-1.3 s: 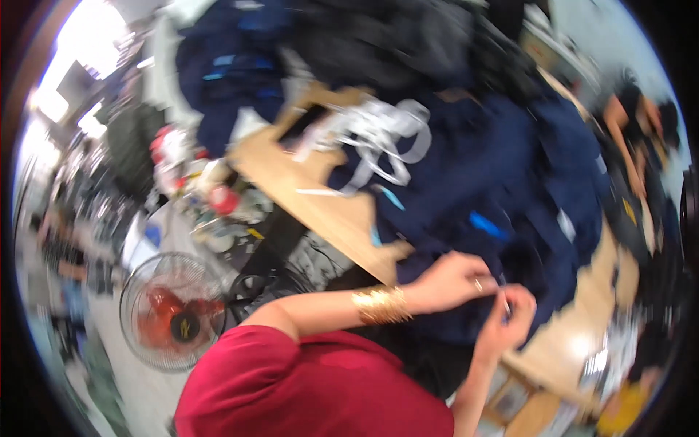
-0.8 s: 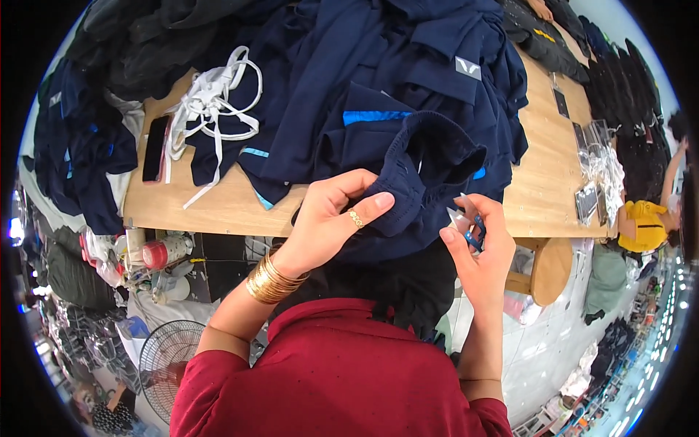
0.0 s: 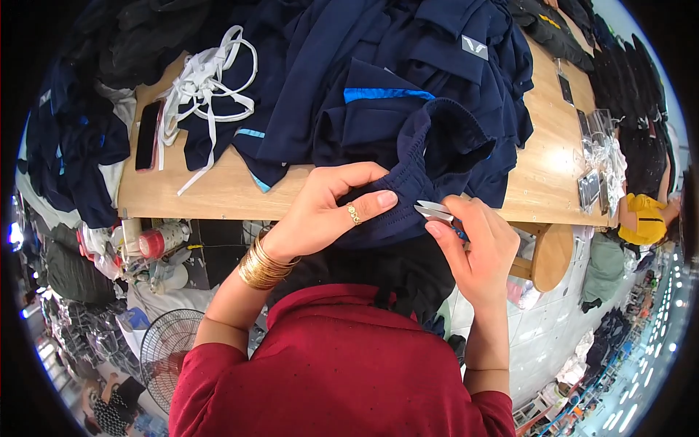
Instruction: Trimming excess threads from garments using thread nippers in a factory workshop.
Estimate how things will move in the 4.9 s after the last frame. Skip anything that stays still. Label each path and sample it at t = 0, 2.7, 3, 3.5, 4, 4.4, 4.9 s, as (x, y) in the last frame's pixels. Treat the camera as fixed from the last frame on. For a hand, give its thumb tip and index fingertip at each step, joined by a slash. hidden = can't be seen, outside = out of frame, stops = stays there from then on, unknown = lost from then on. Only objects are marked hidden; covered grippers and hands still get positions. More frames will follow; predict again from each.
blue-handled thread nippers: (442, 215) (456, 216) (451, 208) (474, 218) (474, 205) (476, 204) (491, 204)
left hand: (391, 199)/(396, 196) (397, 215)/(408, 213) (392, 209)/(405, 210) (397, 219)/(408, 217) (400, 225)/(409, 219) stops
right hand: (426, 226)/(446, 205) (439, 221)/(458, 196) (430, 216)/(443, 195) (428, 220)/(439, 202) (431, 215)/(443, 204) (436, 210)/(445, 200) (455, 201)/(460, 193)

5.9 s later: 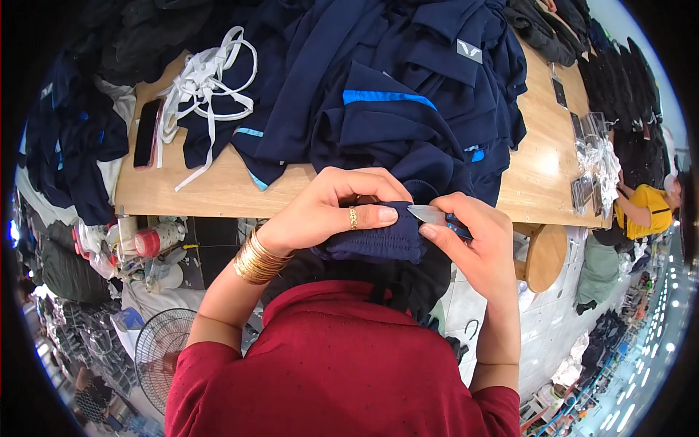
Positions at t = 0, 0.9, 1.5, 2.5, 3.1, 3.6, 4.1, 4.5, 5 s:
blue-handled thread nippers: (440, 219) (446, 224) (446, 227) (461, 249) (388, 206) (394, 215) (393, 209) (446, 239) (456, 216)
navy trousers with elastic waistband and blue stripe: (387, 146) (387, 145) (390, 145) (398, 148) (447, 162) (446, 164) (444, 157) (418, 157) (400, 149)
left hand: (394, 217)/(400, 216) (385, 198)/(395, 200) (388, 202)/(397, 202) (409, 223)/(404, 197) (367, 191)/(379, 170) (380, 184)/(385, 184) (388, 181)/(382, 186) (405, 183)/(398, 185) (403, 200)/(400, 199)
right hand: (423, 230)/(438, 211) (427, 234)/(446, 206) (431, 237)/(450, 212) (447, 237)/(442, 212) (408, 210)/(423, 203) (409, 214)/(425, 211) (410, 204)/(421, 203) (433, 233)/(443, 220) (439, 227)/(458, 204)

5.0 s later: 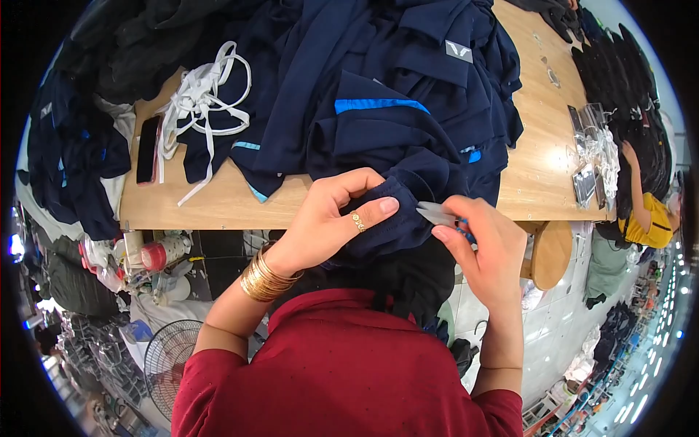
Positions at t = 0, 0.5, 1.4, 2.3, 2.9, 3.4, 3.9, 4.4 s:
blue-handled thread nippers: (448, 219) (434, 224) (458, 244) (463, 237) (352, 199) (346, 201) (343, 212) (351, 211)
navy trousers with elastic waistband and blue stripe: (388, 155) (386, 155) (383, 154) (383, 152) (425, 172) (420, 172) stops
right hand: (432, 230)/(450, 206) (424, 237)/(441, 215) (431, 223)/(428, 221) (410, 240)/(420, 210) (355, 215)/(369, 196) (356, 220)/(369, 202) (357, 223)/(367, 202) (360, 222)/(373, 201)

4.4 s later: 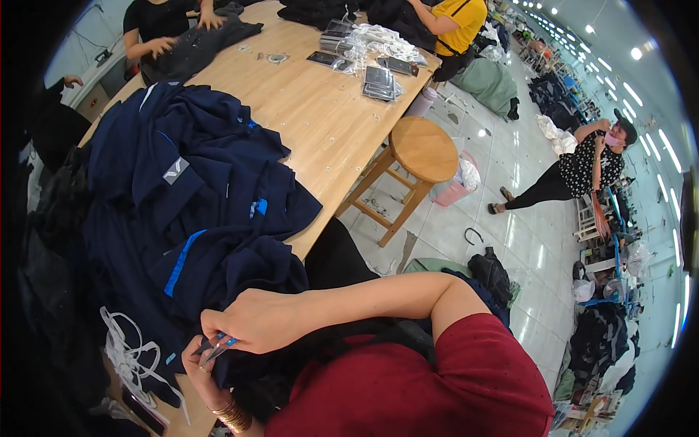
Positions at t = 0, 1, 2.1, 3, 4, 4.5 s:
blue-handled thread nippers: (216, 347) (243, 324) (245, 331) (241, 320) (227, 294) (227, 309)
navy trousers with elastic waistband and blue stripe: (229, 271) (190, 312) hidden (190, 315) (203, 339) (206, 339)
left hand: (209, 351)/(204, 341) (218, 341)/(228, 342) unknown
right hand: (229, 346)/(218, 330) (247, 337)/(244, 317) (249, 343)/(243, 323) (242, 334)/(240, 315) (223, 317)/(207, 303) (220, 324)/(213, 319)

